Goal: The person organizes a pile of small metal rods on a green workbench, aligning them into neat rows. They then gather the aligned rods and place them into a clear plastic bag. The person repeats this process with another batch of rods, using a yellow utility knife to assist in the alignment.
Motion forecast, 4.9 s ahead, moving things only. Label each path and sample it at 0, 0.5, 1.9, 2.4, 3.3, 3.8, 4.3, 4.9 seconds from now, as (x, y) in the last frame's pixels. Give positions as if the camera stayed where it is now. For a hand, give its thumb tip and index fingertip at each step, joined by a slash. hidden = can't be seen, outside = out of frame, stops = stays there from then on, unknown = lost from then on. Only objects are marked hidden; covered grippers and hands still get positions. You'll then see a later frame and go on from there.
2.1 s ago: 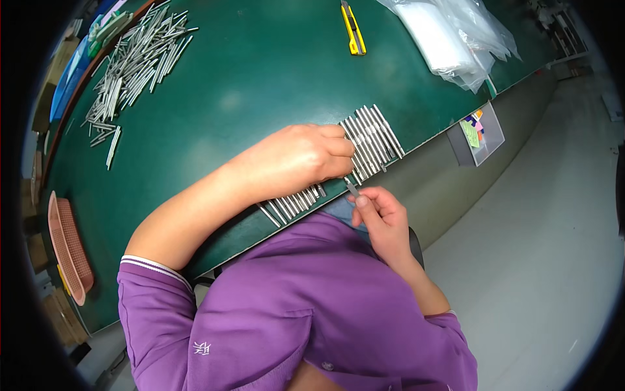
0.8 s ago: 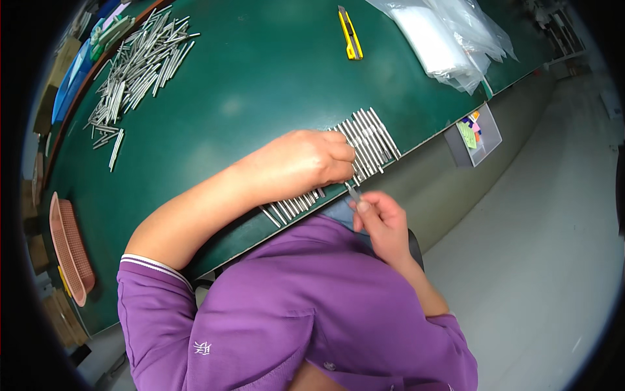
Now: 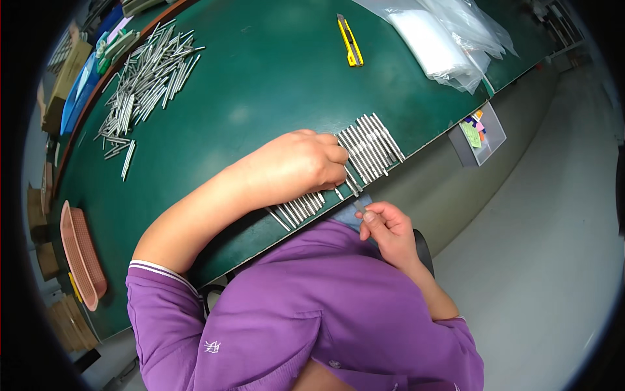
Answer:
small flat metal blade: (359, 206) (349, 202) (355, 213) (349, 205) (349, 207) (340, 205) (352, 212) (343, 218)
thin silver metal rod: (333, 186) (335, 180) (317, 184) (329, 188) (329, 187) (326, 184) (327, 185) (332, 176)
left hand: (331, 187)/(327, 183) (332, 190)/(335, 184) (320, 190)/(317, 180) (329, 191)/(332, 181) (329, 189)/(327, 183) (326, 190)/(324, 182) (328, 189)/(325, 183) (309, 188)/(308, 180)
right hand: (366, 213)/(357, 214) (355, 210)/(348, 210) (360, 218)/(353, 217) (356, 212)/(349, 212) (353, 215)/(346, 213) (346, 212)/(339, 212) (355, 220)/(349, 222) (348, 225)/(340, 228)

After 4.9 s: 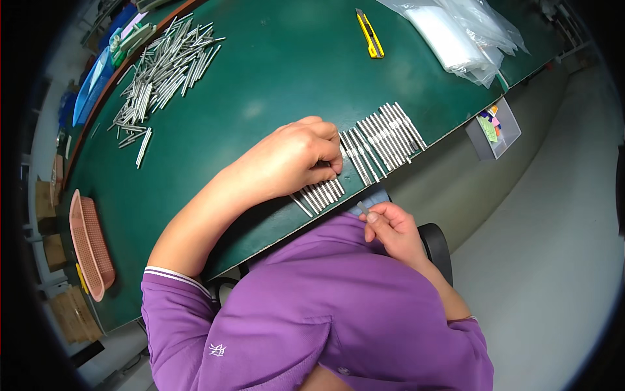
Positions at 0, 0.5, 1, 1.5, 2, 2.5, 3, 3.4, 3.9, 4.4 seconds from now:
small flat metal blade: (363, 208) (358, 191) (363, 199) (360, 198) (371, 203) (366, 199) (373, 208) (364, 202) stops
thin silver metal rod: (333, 177) (342, 172) (346, 177) (346, 176) (353, 182) (353, 177) (353, 172) (353, 174) hidden hidden
left hand: (331, 175)/(331, 166) (341, 176)/(344, 169) (347, 179)/(348, 172) (346, 178)/(348, 173) (358, 189)/(358, 182) (352, 183)/(354, 176) (350, 178)/(355, 169) (343, 181)/(343, 173) (348, 189)/(351, 180) (347, 186)/(348, 180)
right hand: (368, 215)/(360, 219) (365, 200)/(358, 203) (369, 207)/(362, 210) (366, 204)/(361, 207) (376, 210)/(369, 212) (372, 207)/(365, 211) (376, 213)/(370, 218) (370, 209)/(361, 213) stops

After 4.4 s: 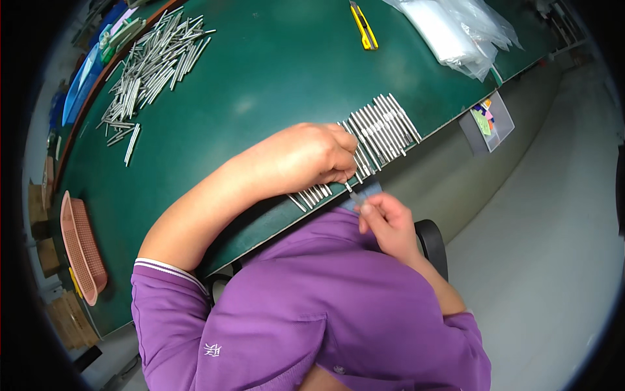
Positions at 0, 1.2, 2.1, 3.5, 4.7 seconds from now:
thin silver metal rod: (341, 175) (351, 160) hidden hidden hidden
left hand: (341, 180)/(343, 173) (329, 169)/(328, 160) (328, 174)/(325, 164) (339, 181)/(339, 174) (340, 181)/(341, 174)

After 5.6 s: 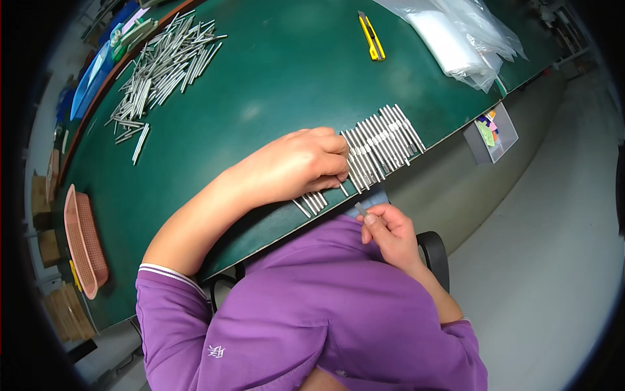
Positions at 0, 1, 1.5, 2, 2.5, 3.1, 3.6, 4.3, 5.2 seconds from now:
small flat metal blade: (360, 209) (360, 200) (356, 196) (355, 198) (368, 211) (356, 201) (361, 218) (354, 211) (356, 201)
thin silver metal rod: hidden hidden hidden hidden hidden hidden (317, 191) (326, 186) (335, 184)
left hand: (337, 187)/(338, 177) (343, 190)/(346, 180) (341, 187)/(341, 180) (340, 186)/(341, 179) (342, 185)/(342, 180) (337, 184)/(338, 179) (313, 185)/(319, 173) (334, 186)/(332, 176) (332, 189)/(336, 182)
right hand: (366, 217)/(359, 219) (365, 208)/(357, 208) (362, 205)/(355, 205) (363, 208)/(355, 208) (370, 215)/(363, 216) (362, 209)/(354, 210) (364, 224)/(358, 223) (361, 217)/(353, 220) (363, 209)/(354, 211)

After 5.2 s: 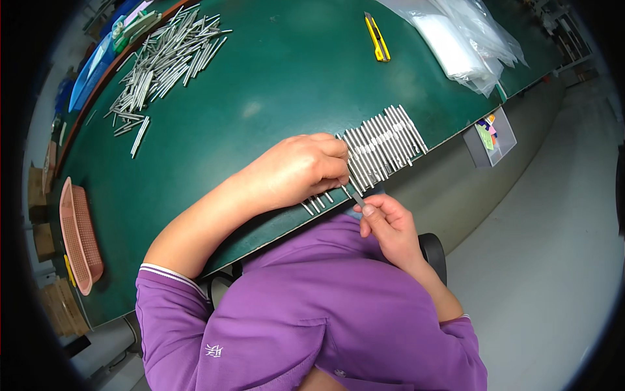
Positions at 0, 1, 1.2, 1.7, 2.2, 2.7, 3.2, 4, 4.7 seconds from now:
small flat metal blade: (358, 199) (345, 200) (358, 215) (347, 195) (360, 213) (357, 212) (347, 201) stops
thin silver metal rod: (324, 191) (336, 182) (339, 185) (334, 178) (346, 177) hidden hidden hidden hidden
thin silver metal rod: (316, 196) (316, 196) (316, 196) (316, 196) (323, 189) (338, 187) (333, 183) stops
right hand: (365, 208)/(356, 209) (352, 208)/(344, 209) (361, 220)/(354, 221) (354, 203)/(347, 206) (364, 221)/(356, 221) (362, 219)/(355, 221) (354, 208)/(345, 210) stops

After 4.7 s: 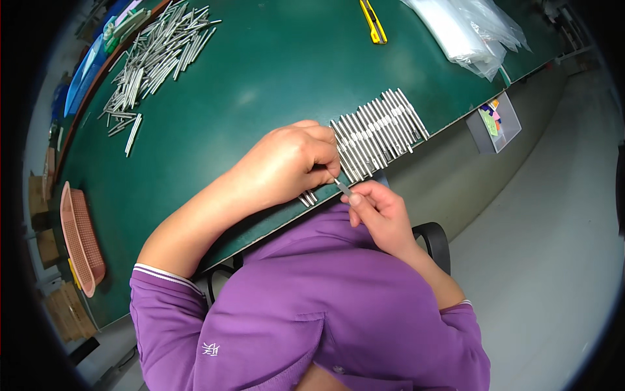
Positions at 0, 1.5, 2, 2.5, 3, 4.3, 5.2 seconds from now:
small flat metal blade: (345, 190) (346, 197) (337, 194) (350, 204) (339, 196) (344, 202) (340, 202)
thin silver metal rod: (310, 191) (321, 184) (320, 178) (324, 183) (322, 179) (332, 176) (332, 176)
thin silver metal rod: hidden (307, 196) (307, 196) (307, 196) (307, 196) (321, 188) (318, 183)
left hand: (327, 177)/(329, 174) (320, 184)/(323, 179) (320, 184)/(321, 179) (321, 184)/(322, 181) (319, 184)/(321, 180) (320, 196)/(323, 187) (318, 191)/(319, 184)
right hand: (351, 199)/(344, 200) (353, 206)/(344, 207) (345, 203)/(337, 204) (354, 210)/(348, 211) (347, 206)/(340, 207) (352, 210)/(345, 212) (346, 211)/(340, 210)

